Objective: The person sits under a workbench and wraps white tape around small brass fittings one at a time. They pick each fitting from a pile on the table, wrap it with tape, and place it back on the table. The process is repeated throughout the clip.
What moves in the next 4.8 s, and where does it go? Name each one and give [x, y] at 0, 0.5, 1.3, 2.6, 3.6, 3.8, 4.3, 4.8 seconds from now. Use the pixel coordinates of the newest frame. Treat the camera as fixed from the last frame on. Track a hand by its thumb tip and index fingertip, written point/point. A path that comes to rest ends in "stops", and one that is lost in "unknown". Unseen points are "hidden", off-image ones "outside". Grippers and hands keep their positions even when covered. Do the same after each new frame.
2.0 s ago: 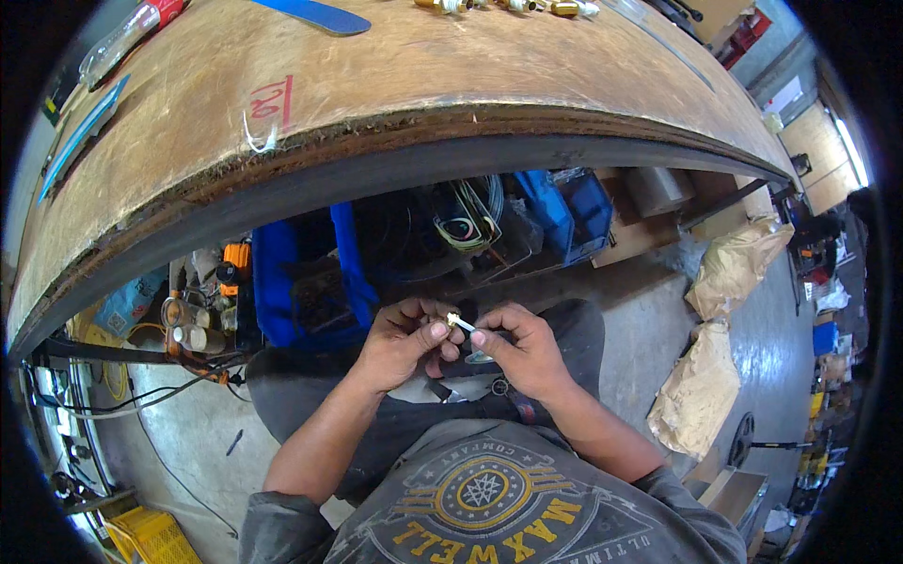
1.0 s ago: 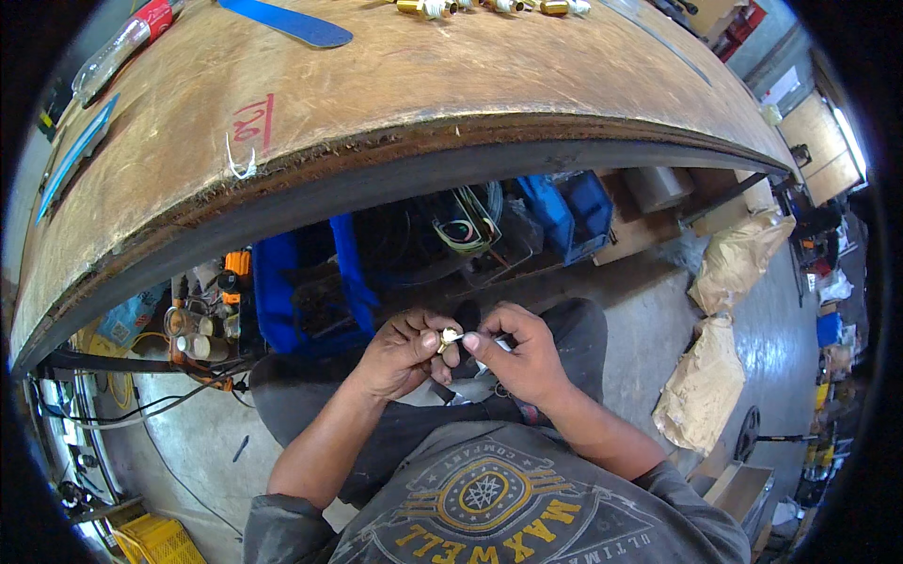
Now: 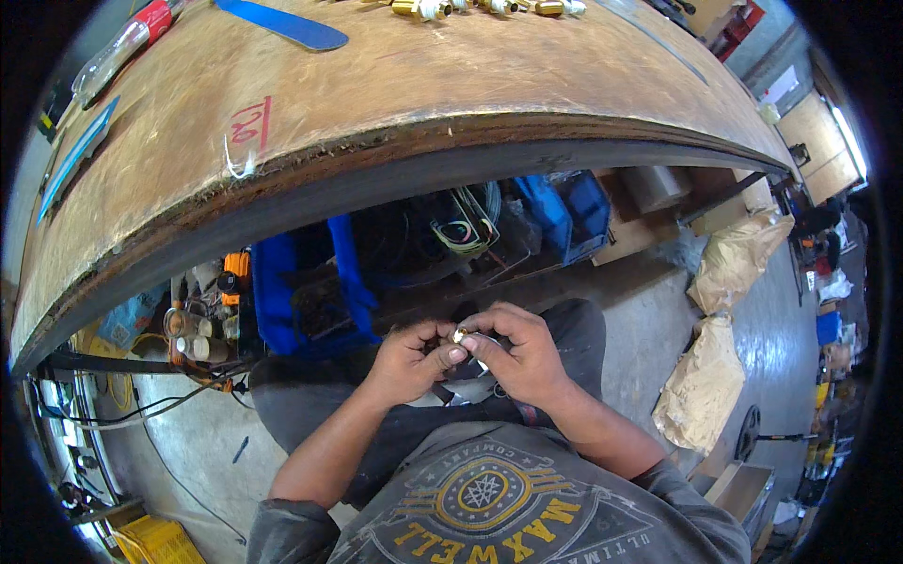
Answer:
brass fitting: [459, 337] [452, 332] [455, 337] [457, 334] [446, 332] [441, 340] [427, 331] [429, 341]
roll of white thread tape: [484, 358] hidden hidden hidden [492, 349] [486, 337] [474, 311] [466, 308]
left hand: [459, 347]/[464, 341] [436, 334]/[453, 353] [458, 346]/[458, 336] [445, 339]/[455, 340] [430, 320]/[449, 346] [425, 330]/[447, 356] [416, 315]/[420, 323] [420, 333]/[431, 342]
right hand: [467, 343]/[465, 331] [469, 345]/[466, 325] [466, 345]/[468, 328] [468, 345]/[468, 324] [468, 346]/[465, 332] [459, 339]/[450, 317] [457, 347]/[448, 332] [458, 351]/[447, 337]

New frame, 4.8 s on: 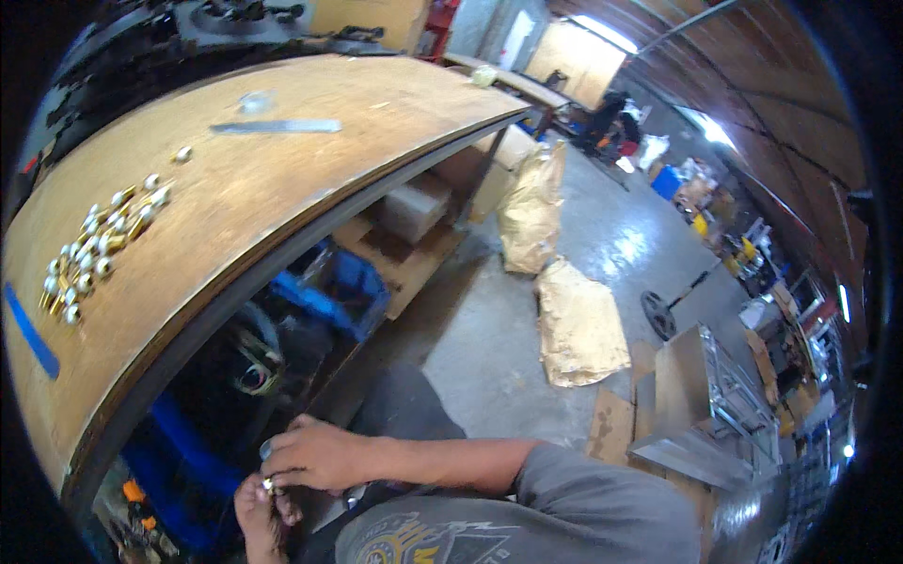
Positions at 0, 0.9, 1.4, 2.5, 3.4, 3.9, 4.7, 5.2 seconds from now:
brass fitting: [268, 485] [287, 480] [286, 480] [270, 470] [280, 485] [289, 484] [285, 475] [283, 470]
roll of white thread tape: [267, 450] [277, 453] [271, 456] [304, 472] [292, 469] [286, 467] [285, 451] [284, 442]
left hand: [254, 484]/[273, 484] [277, 487]/[299, 490] [272, 480]/[298, 483] [260, 477]/[276, 476] [264, 480]/[294, 501] [305, 498]/[275, 471] [287, 487]/[267, 475] [291, 476]/[281, 467]
right hand: [280, 485]/[272, 477] [296, 482]/[285, 472] [290, 484]/[277, 473] [293, 483]/[292, 475] [286, 487]/[267, 474] [295, 486]/[286, 480] [289, 476]/[278, 471] [297, 469]/[288, 462]

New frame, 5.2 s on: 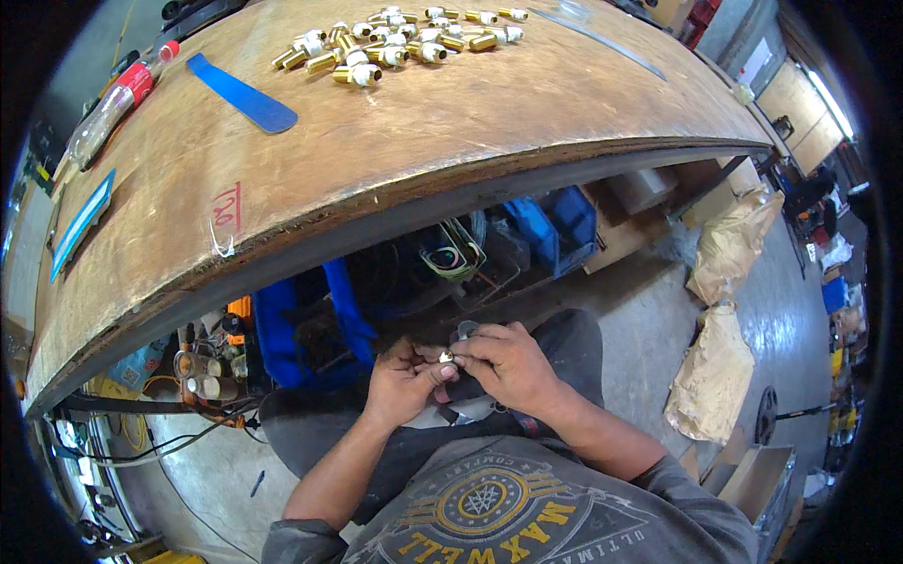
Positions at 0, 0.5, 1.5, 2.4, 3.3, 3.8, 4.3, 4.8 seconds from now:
brass fitting: [446, 358] [445, 359] [452, 359] [467, 385] [447, 41] [382, 71] stops
left hand: [450, 368]/[442, 353] [456, 368]/[453, 351] [464, 372]/[459, 351] [474, 393]/[471, 380] [436, 93]/[447, 69] [454, 63]/[461, 30] [321, 314]/[308, 308] [331, 300]/[317, 292]
right hand: [464, 364]/[458, 353] [462, 365]/[458, 357] [467, 361]/[466, 355] [489, 391]/[489, 390] [489, 363]/[486, 359] [493, 355]/[493, 353] [472, 306]/[471, 300] [431, 324]/[436, 319]

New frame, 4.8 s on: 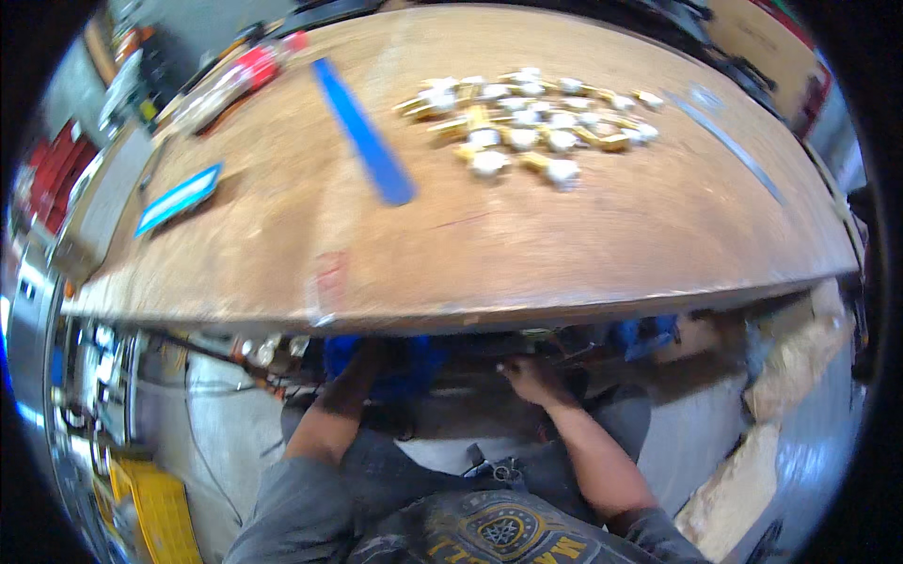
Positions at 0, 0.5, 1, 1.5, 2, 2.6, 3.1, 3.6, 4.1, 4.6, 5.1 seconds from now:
left hand: [406, 318]/[395, 306] [498, 265]/[488, 250] [503, 281]/[493, 266] [502, 284]/[491, 270] [496, 295]/[486, 279] [464, 339]/[456, 323] [483, 337]/[481, 326] [482, 351]/[482, 329] [480, 345]/[476, 332] [472, 338]/[469, 327] [473, 340]/[463, 326]
right hand: [493, 371]/[499, 366] [495, 353]/[491, 347] [483, 349]/[476, 335] [465, 334]/[470, 333] [469, 339]/[468, 332] [496, 348]/[492, 329] [497, 343]/[498, 324] [498, 347]/[499, 331] [497, 356]/[496, 336] [501, 343]/[500, 335] [497, 346]/[495, 333]

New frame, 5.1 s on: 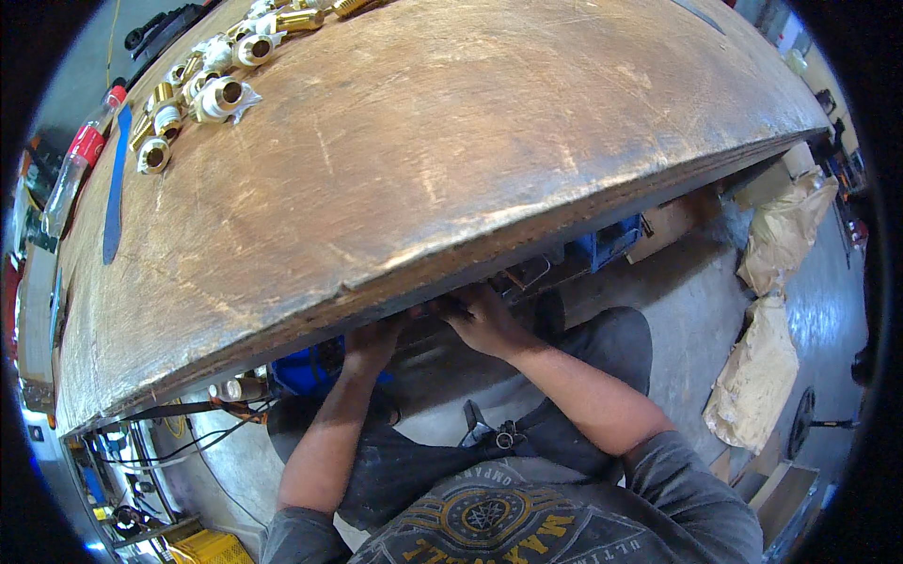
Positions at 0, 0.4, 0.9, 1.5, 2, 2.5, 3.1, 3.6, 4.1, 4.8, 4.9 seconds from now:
left hand: [410, 308]/[395, 295] [418, 312]/[409, 291] [421, 313]/[410, 294] [414, 306]/[418, 305] [402, 296]/[402, 290] [404, 289]/[403, 283] [411, 302]/[410, 293] [392, 299]/[388, 287] [384, 315]/[385, 301] [414, 320]/[410, 310] [414, 320]/[410, 310]
right hand: [431, 310]/[424, 296] [435, 308]/[430, 297] [440, 310]/[431, 289] [438, 312]/[431, 296] [418, 314]/[415, 297] [411, 308]/[407, 298] [424, 304]/[411, 282] [416, 300]/[410, 286] [428, 308]/[415, 289] [439, 319]/[430, 295] [439, 319]/[429, 296]

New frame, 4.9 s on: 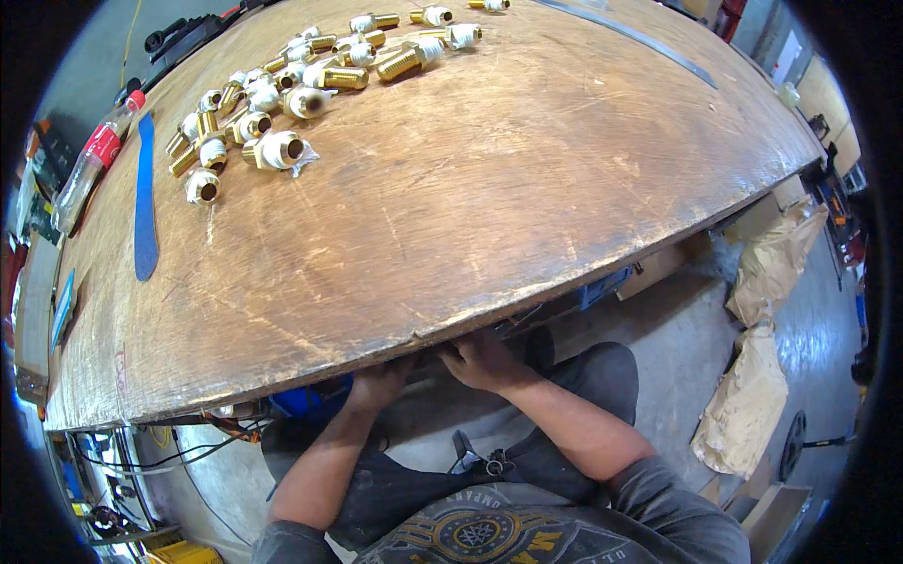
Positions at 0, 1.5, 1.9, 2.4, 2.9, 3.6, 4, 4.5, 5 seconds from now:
roll of white thread tape: hidden hidden hidden [411, 409] [397, 508] [386, 492] [399, 478] [405, 473] [407, 468]
brass fitting: hidden hidden hidden [408, 441] [392, 528] [390, 513] [400, 506] stops
left hand: [410, 346]/[407, 336] [420, 352]/[409, 327] [413, 359]/[406, 344] [388, 451]/[387, 432] [366, 532]/[367, 510] [401, 522]/[391, 501] [382, 517]/[415, 511] [371, 504]/[410, 524] [375, 490]/[399, 527]
right hand: [436, 347]/[427, 323] [433, 341]/[430, 328] [435, 343]/[431, 328] [423, 440]/[404, 427] [409, 532]/[381, 519] [399, 524]/[383, 507] [414, 515]/[398, 498] [417, 515]/[399, 502] [416, 511]/[396, 495]

